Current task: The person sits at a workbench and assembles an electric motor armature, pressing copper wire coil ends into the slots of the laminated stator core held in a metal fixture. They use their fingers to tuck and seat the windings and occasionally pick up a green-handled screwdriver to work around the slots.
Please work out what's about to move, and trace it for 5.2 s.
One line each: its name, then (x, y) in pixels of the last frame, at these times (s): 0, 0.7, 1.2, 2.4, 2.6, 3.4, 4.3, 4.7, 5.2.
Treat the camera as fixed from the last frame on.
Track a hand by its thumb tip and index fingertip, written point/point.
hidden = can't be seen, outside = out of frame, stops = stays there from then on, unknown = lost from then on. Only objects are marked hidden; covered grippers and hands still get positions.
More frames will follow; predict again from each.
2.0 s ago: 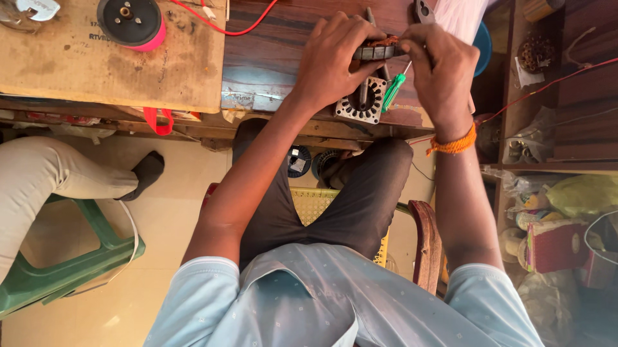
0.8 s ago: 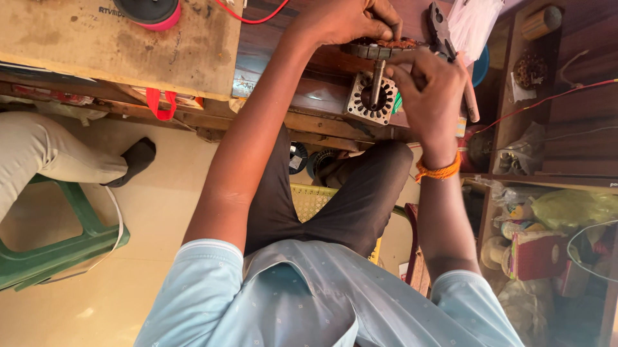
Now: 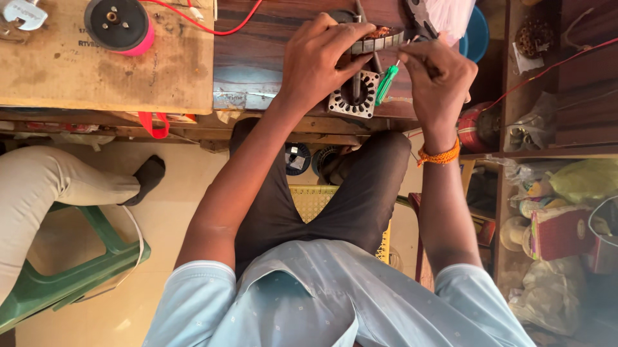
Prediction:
left hand: (367, 56)/(371, 24) (379, 22)/outside (359, 27)/(364, 22) (365, 56)/(368, 25) (358, 57)/(363, 27) (367, 60)/(366, 31) (380, 23)/(376, 6) (353, 35)/(361, 31) (357, 37)/(366, 32)
right hand: (402, 56)/(404, 48) (387, 4)/(396, 3) (373, 50)/(377, 41) (385, 73)/(384, 68) (393, 55)/(397, 55) (389, 43)/(395, 46) (393, 11)/(404, 4) (376, 48)/(383, 39) (362, 73)/(366, 69)

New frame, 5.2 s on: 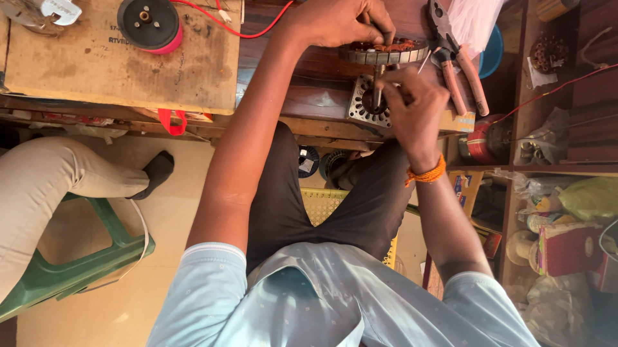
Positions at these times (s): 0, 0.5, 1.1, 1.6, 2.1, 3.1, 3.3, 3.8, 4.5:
left hand: (377, 45)/(387, 41) (389, 75)/(401, 37) (383, 68)/(391, 39) (401, 37)/(389, 5) (376, 43)/(384, 37) (383, 65)/(390, 36) (382, 67)/(387, 38) (397, 53)/(381, 14) (377, 44)/(383, 38)
right hand: (381, 81)/(386, 77) (400, 77)/(407, 84) (418, 51)/(421, 47) (412, 13)/(416, 6) (396, 59)/(399, 48) (427, 78)/(427, 70) (421, 61)/(421, 58) (410, 20)/(411, 19) (387, 71)/(395, 66)

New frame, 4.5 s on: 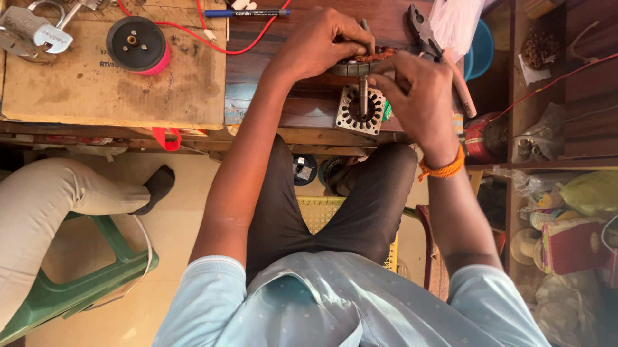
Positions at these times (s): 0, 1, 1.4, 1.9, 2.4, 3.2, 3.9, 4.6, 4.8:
left hand: (362, 52)/(368, 46) (367, 76)/(371, 48) (370, 75)/(371, 49) (387, 45)/(369, 24) (368, 46)/(372, 40) (376, 89)/(380, 48) (366, 75)/(371, 49) (381, 36)/(382, 15) (363, 48)/(370, 41)
right hand: (373, 78)/(381, 73) (403, 72)/(404, 69) (395, 61)/(396, 55) (397, 25)/(400, 20) (383, 70)/(391, 63) (378, 109)/(379, 105) (395, 55)/(395, 54) (392, 26)/(397, 22) (383, 58)/(392, 53)

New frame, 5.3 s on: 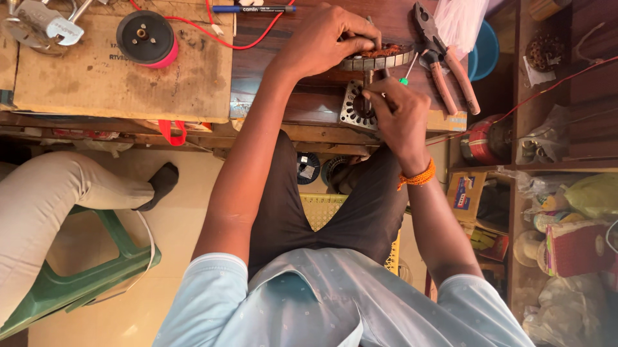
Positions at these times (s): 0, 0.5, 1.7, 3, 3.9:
left hand: (373, 48)/(374, 40) (376, 72)/(380, 43) (368, 45)/(376, 36) (371, 69)/(373, 43) (376, 73)/(376, 48)
right hand: (369, 92)/(370, 88) (404, 86)/(404, 81) (390, 41)/(398, 38) (413, 64)/(415, 62) (408, 37)/(408, 36)

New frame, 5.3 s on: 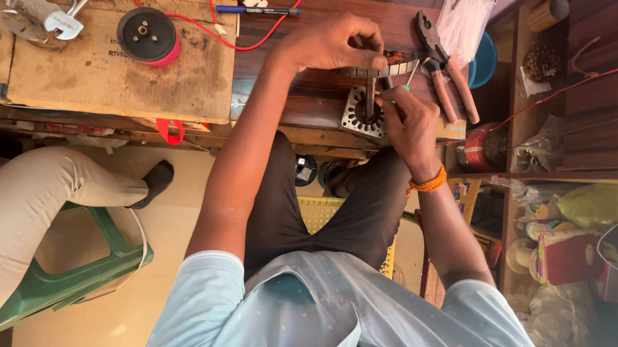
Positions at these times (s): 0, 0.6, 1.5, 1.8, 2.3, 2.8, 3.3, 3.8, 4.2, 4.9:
left hand: (384, 70)/(376, 55) (381, 83)/(382, 52) (391, 70)/(376, 46) (385, 45)/(385, 34) (366, 58)/(374, 53) (386, 61)/(379, 53) (380, 81)/(377, 53) (377, 76)/(378, 53) (377, 77)/(380, 53) (385, 83)/(380, 52)
right hand: (382, 100)/(385, 100) (394, 97)/(395, 93) (404, 36)/(405, 37) (401, 33)/(412, 31) (387, 80)/(398, 74) (389, 110)/(387, 108) (390, 123)/(385, 112) (411, 69)/(411, 62) (405, 58)/(406, 51) (404, 26)/(411, 24)

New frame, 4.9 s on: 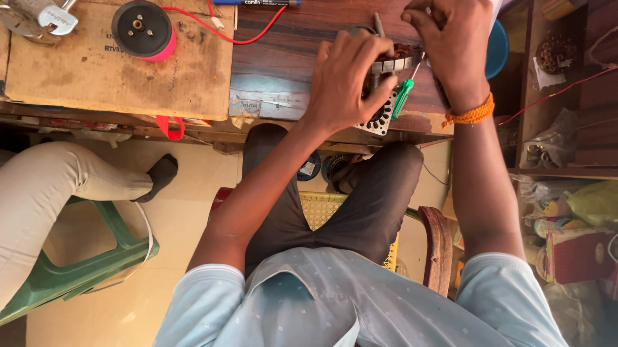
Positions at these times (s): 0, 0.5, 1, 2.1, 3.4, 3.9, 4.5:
round copper-wound stator on a shaft: (384, 61) (378, 62) (371, 62) (387, 65) (384, 66) (375, 68) (378, 64)
left hand: (389, 77)/(384, 45) (395, 37)/(384, 31) (374, 50)/(378, 47) (388, 80)/(392, 48) (400, 48)/(394, 27) (372, 54)/(378, 49) (382, 94)/(376, 49)
right hand: (409, 16)/(417, 14) (408, 6)/(433, 16) (382, 63)/(391, 55) (425, 86)/(423, 83) (410, 21)/(417, 18) (380, 87)/(386, 82) (382, 112)/(380, 109)

